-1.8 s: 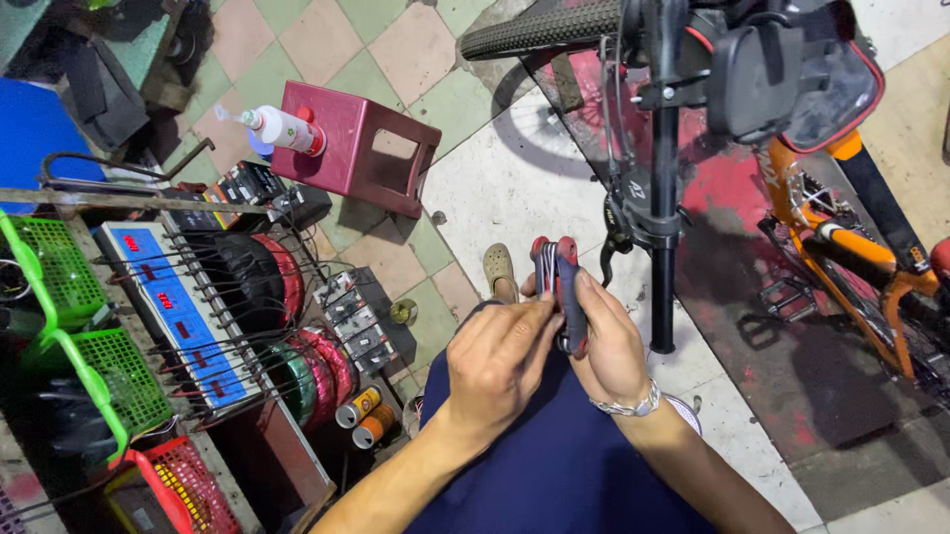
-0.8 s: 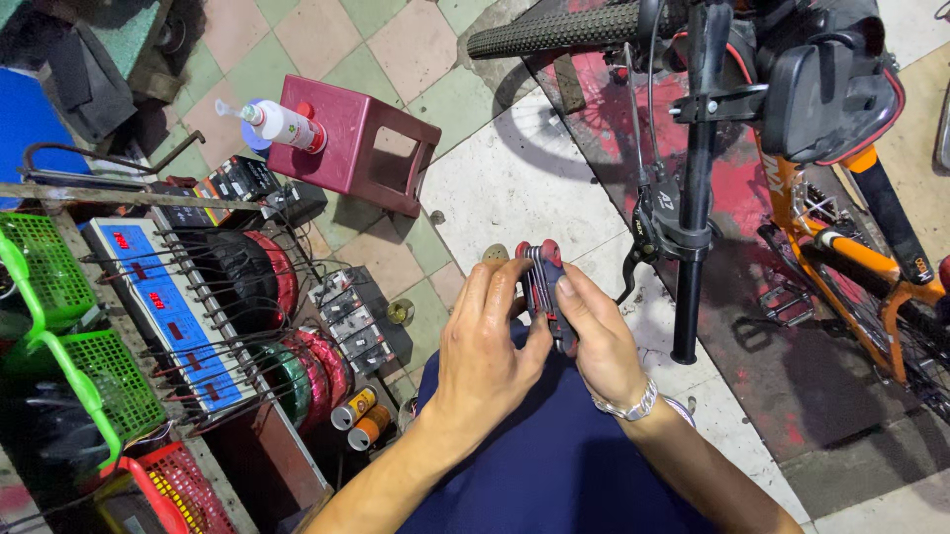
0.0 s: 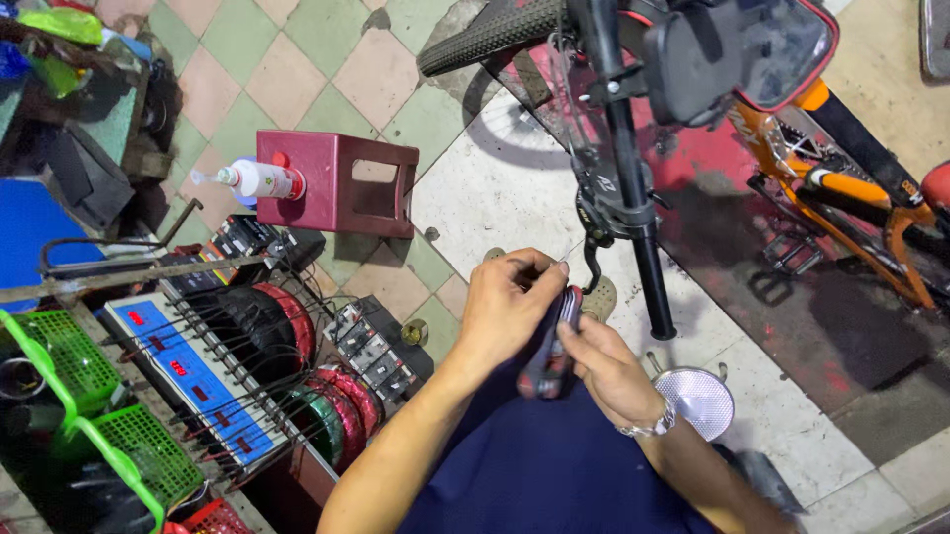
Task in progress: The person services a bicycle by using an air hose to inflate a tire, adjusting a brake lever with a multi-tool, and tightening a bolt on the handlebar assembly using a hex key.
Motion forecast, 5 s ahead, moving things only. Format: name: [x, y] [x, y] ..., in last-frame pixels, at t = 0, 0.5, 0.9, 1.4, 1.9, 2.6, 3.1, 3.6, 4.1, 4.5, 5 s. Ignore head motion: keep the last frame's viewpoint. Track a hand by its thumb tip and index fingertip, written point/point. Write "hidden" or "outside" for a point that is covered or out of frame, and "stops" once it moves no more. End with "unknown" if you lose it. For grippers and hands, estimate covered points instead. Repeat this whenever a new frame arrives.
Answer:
red and grey folding multi-tool: [551, 346] [531, 332] [520, 320] [540, 302] [514, 309] [504, 296] [515, 292] [530, 294] [528, 285] [515, 289] [524, 301]
left hand: [564, 266]/[561, 274] [575, 262]/[573, 255] [579, 253]/[564, 258] [516, 321]/[500, 290] [502, 350]/[493, 311] [505, 303]/[490, 282] [523, 314]/[506, 270] [516, 360]/[554, 300] [504, 336]/[540, 299] [519, 328]/[483, 279] [494, 342]/[513, 268]
right hand: [565, 328]/[539, 329] [548, 325]/[530, 304] [543, 314]/[528, 290] [560, 313]/[516, 289] [567, 276]/[531, 266] [569, 261]/[532, 256] [578, 260]/[540, 253] [567, 274]/[533, 260] [572, 266]/[531, 252] [559, 271]/[529, 248] [563, 273]/[529, 255]

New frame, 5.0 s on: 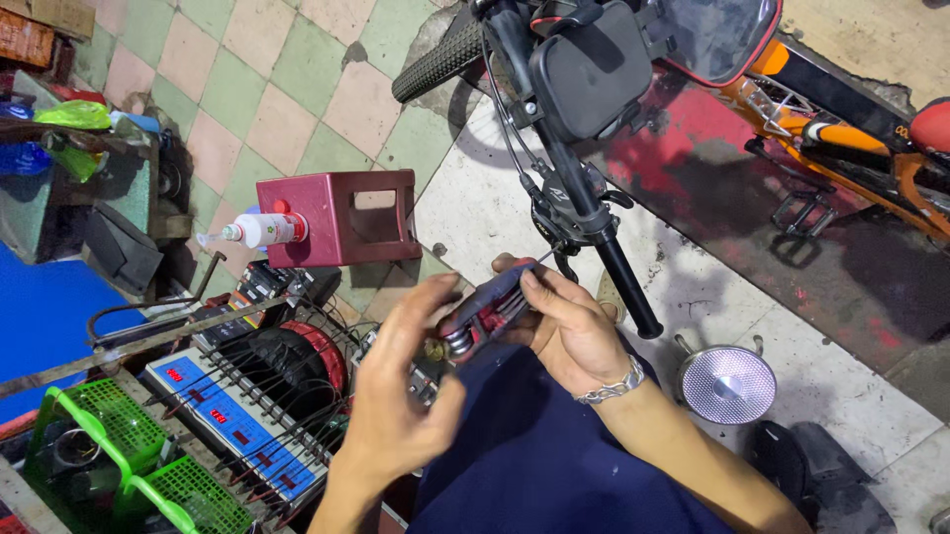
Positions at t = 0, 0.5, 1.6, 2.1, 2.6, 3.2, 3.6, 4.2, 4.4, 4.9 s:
red and grey folding multi-tool: [490, 311] [499, 299] [500, 293] [501, 297] [512, 284] [486, 316] [481, 315] [489, 316] [485, 315] [483, 305]
left hand: [456, 360]/[460, 285] [468, 355]/[495, 316] [472, 329]/[453, 284] [470, 361]/[469, 311] [471, 351]/[492, 306] [488, 327]/[487, 306] [477, 327]/[487, 312] [451, 310]/[462, 352] [440, 313]/[466, 348] [469, 309]/[492, 301]
right hand: [532, 276]/[499, 263] [532, 272]/[498, 256] [547, 273]/[506, 258] [536, 270]/[501, 256] [555, 263]/[508, 262] [521, 283]/[498, 285] [519, 280]/[495, 288] [524, 274]/[496, 278] [527, 276]/[498, 279] [531, 279]/[506, 283]

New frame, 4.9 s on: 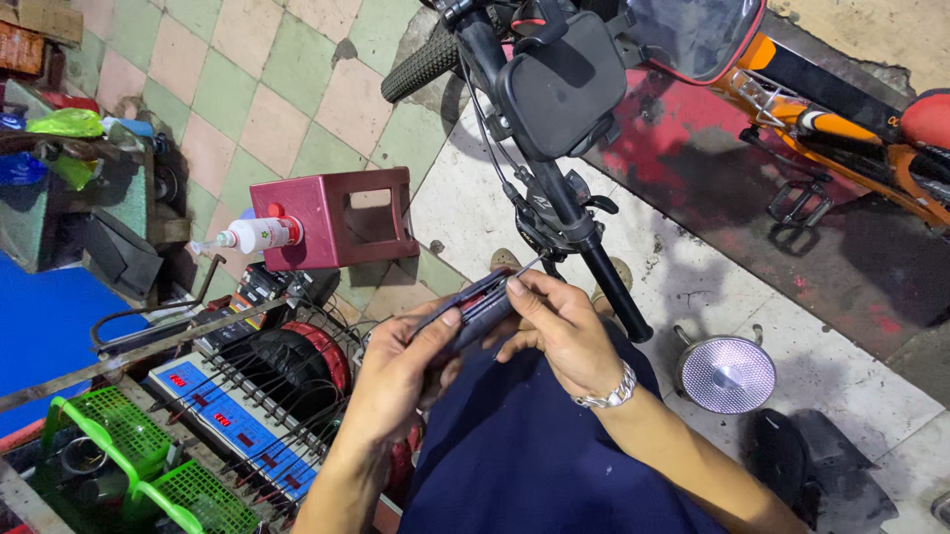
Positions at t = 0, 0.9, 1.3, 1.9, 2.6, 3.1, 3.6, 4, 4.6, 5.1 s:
red and grey folding multi-tool: [469, 311] [477, 310] [482, 304] [498, 316] [483, 294] [481, 296] [489, 301] [490, 298] [432, 333] [334, 290]
orange and black bicycle: [644, 82] [641, 78] [638, 81] [637, 78] [638, 77] [637, 80] [639, 80] [642, 77] [629, 21] [629, 21]
left hand: [453, 317]/[478, 307] [473, 307]/[486, 321] [492, 308]/[489, 296] [517, 340]/[492, 309] [497, 302]/[494, 273] [503, 302]/[493, 271] [500, 319]/[486, 266] [500, 322]/[484, 265] [448, 356]/[446, 317] [324, 287]/[322, 270]
right hand: [516, 285]/[492, 288] [576, 251]/[587, 196] [573, 249]/[585, 196] [572, 245]/[583, 193] [572, 243]/[584, 189] [570, 241]/[582, 187] [570, 239]/[579, 186] [570, 243]/[580, 188] [460, 313]/[433, 263] [353, 267]/[349, 256]

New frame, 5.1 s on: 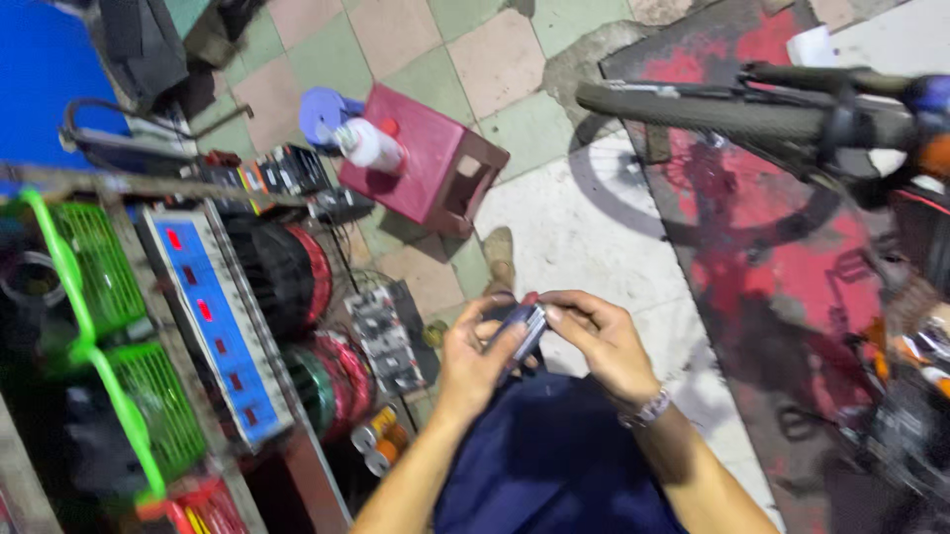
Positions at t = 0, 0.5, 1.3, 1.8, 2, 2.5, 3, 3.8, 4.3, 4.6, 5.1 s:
red and grey folding multi-tool: [517, 329] [441, 201] [432, 150] hidden hidden hidden hidden hidden hidden hidden hidden
air blow gun with orange hose: hidden hidden hidden hidden hidden outside outside [717, 11] [500, 276] [535, 438] [605, 423]
orange and black bicycle: [883, 185] [883, 185] [883, 185] [883, 185] [883, 185] [883, 185] [883, 185] [883, 185] [883, 185] [883, 185] [857, 268]
left hand: [525, 332]/[515, 300] [432, 206]/[445, 212] [446, 145]/[422, 129] [497, 68]/[473, 84] outside outside outside outside [563, 39]/[563, 81] [697, 309]/[729, 343] [734, 459]/[788, 518]
right hand: [550, 318]/[539, 296] [430, 216]/[450, 173] [470, 236]/[481, 220] [519, 189]/[534, 184] [605, 61]/[626, 59] outside outside [750, 18]/[726, 48] [531, 273]/[528, 258] [611, 477]/[611, 448] outside/[663, 491]

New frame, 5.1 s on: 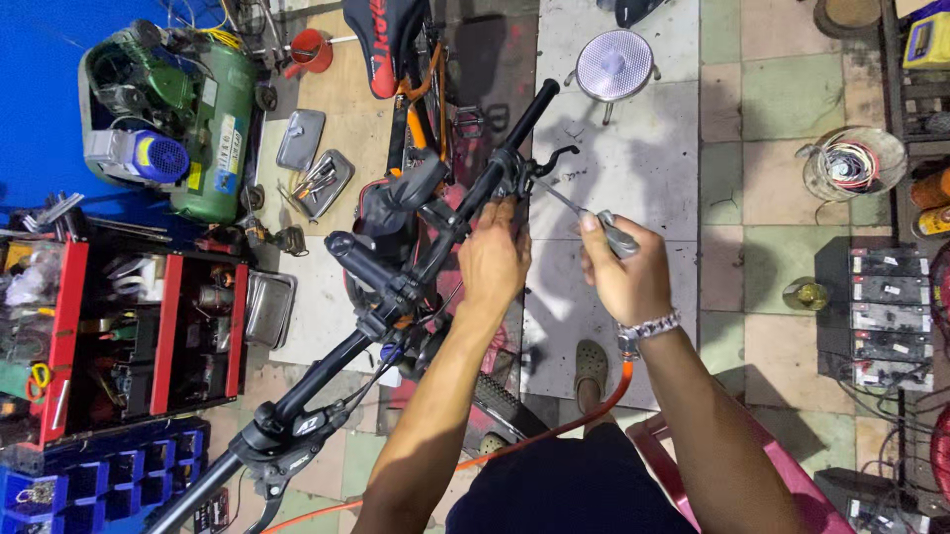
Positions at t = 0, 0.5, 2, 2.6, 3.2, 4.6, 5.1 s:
air blow gun with orange hose: [609, 233] [623, 243] [605, 224] [600, 269] [595, 212] [594, 192] [609, 210]
left hand: [527, 230]/[511, 191] [522, 223]/[508, 198] [517, 225]/[510, 197] [526, 208]/[510, 192] [526, 201]/[515, 194] [506, 254]/[481, 237] [492, 257]/[473, 238]
right hand: [588, 215]/[581, 239] [609, 221]/[603, 239] [605, 208]/[593, 237] [594, 250]/[583, 276] [567, 199]/[587, 228] [538, 192]/[556, 224] [544, 210]/[570, 253]

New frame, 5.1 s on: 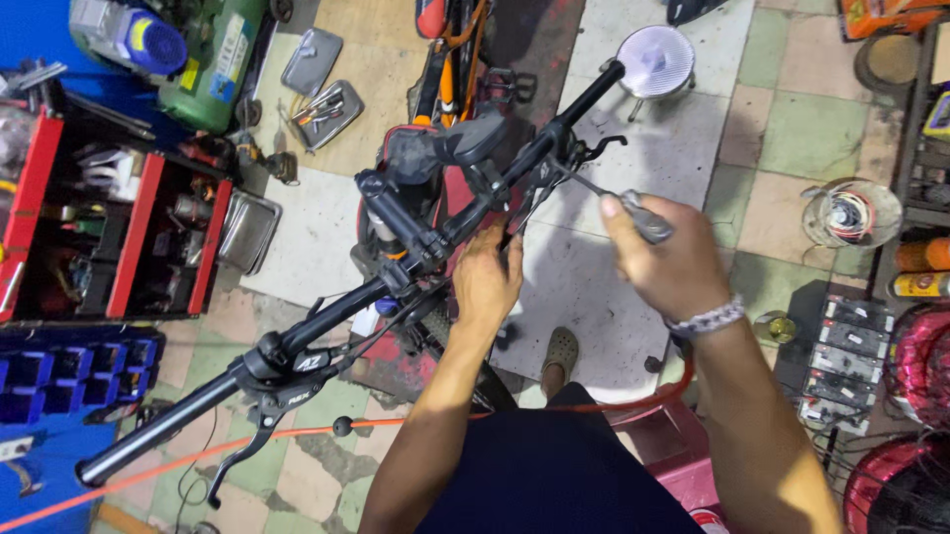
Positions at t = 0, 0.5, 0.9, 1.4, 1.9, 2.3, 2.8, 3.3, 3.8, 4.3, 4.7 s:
air blow gun with orange hose: [638, 217] [582, 278] [528, 314] [476, 352] [467, 376] [499, 345] [440, 340] [423, 354] [433, 376] [458, 393] [423, 403]
orange and black bicycle: [420, 208] [414, 205] [411, 200] [363, 205] [342, 219] [355, 225] [414, 207] [418, 248] [439, 245] [461, 219] [477, 237]
left hand: [517, 240]/[501, 216] [504, 258]/[490, 243] [483, 301]/[467, 269] [298, 370]/[262, 330] [274, 381]/[200, 335] [311, 394]/[241, 352] [393, 413]/[389, 391] [386, 438]/[383, 417] [401, 342]/[389, 322] [418, 312]/[406, 295] [419, 298]/[435, 290]
right hand: [601, 210]/[613, 258] [549, 274]/[562, 307] [500, 318]/[513, 342] [441, 363]/[451, 372] [448, 387]/[434, 387] [480, 351]/[482, 362] [421, 334]/[441, 347] [403, 350]/[419, 363] [416, 371]/[429, 361] [442, 387]/[452, 383] [417, 387]/[409, 394]

